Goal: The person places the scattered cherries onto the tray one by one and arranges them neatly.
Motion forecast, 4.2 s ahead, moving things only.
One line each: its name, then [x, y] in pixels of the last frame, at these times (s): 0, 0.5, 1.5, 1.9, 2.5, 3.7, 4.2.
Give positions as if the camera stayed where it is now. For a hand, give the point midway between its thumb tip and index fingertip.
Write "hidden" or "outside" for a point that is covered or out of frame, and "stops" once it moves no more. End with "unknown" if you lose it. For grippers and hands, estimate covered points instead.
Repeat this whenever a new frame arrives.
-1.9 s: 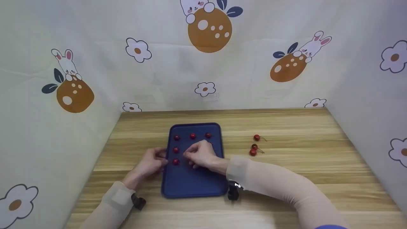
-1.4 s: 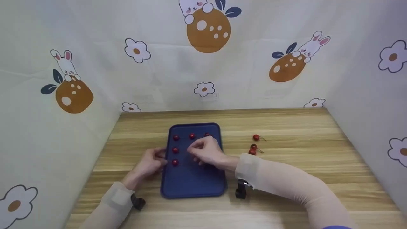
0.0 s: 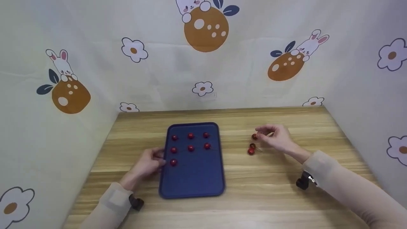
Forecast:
red cherry with stem: [254, 137] [254, 137] [255, 137] [253, 135] [239, 139] [204, 153] [194, 161]
right hand: [255, 136] [261, 140] [258, 140] [256, 140] [243, 144] [208, 155] [199, 162]

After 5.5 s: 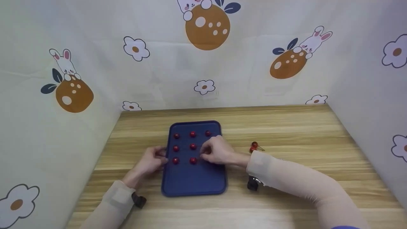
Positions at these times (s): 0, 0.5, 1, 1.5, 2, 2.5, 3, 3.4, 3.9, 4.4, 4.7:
right hand: [198, 157] [209, 144] [234, 141] [253, 144] [257, 152] [255, 151] [255, 151] [257, 149] [258, 147] [255, 146] [251, 146]

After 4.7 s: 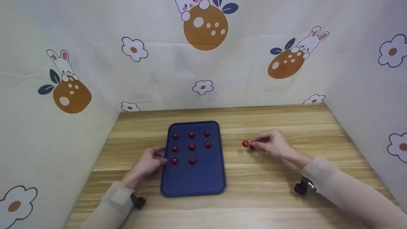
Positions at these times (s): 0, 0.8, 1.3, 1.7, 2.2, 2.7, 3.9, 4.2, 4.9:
red cherry with stem: [245, 144] [228, 149] [215, 155] [209, 157] stops
right hand: [250, 146] [233, 152] [219, 157] [213, 158] [212, 160] [212, 160] [228, 147] [234, 143] [254, 143]

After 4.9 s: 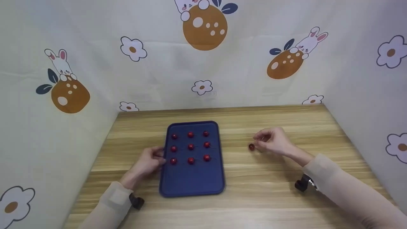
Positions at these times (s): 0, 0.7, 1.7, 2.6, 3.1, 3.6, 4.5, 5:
dark red cherry with stem: [251, 147] [252, 147] [251, 144] [235, 146] [218, 152] [194, 166] [173, 175] [173, 175]
right hand: [253, 144] [254, 152] [252, 149] [237, 149] [221, 154] [197, 166] [176, 174] [176, 174]

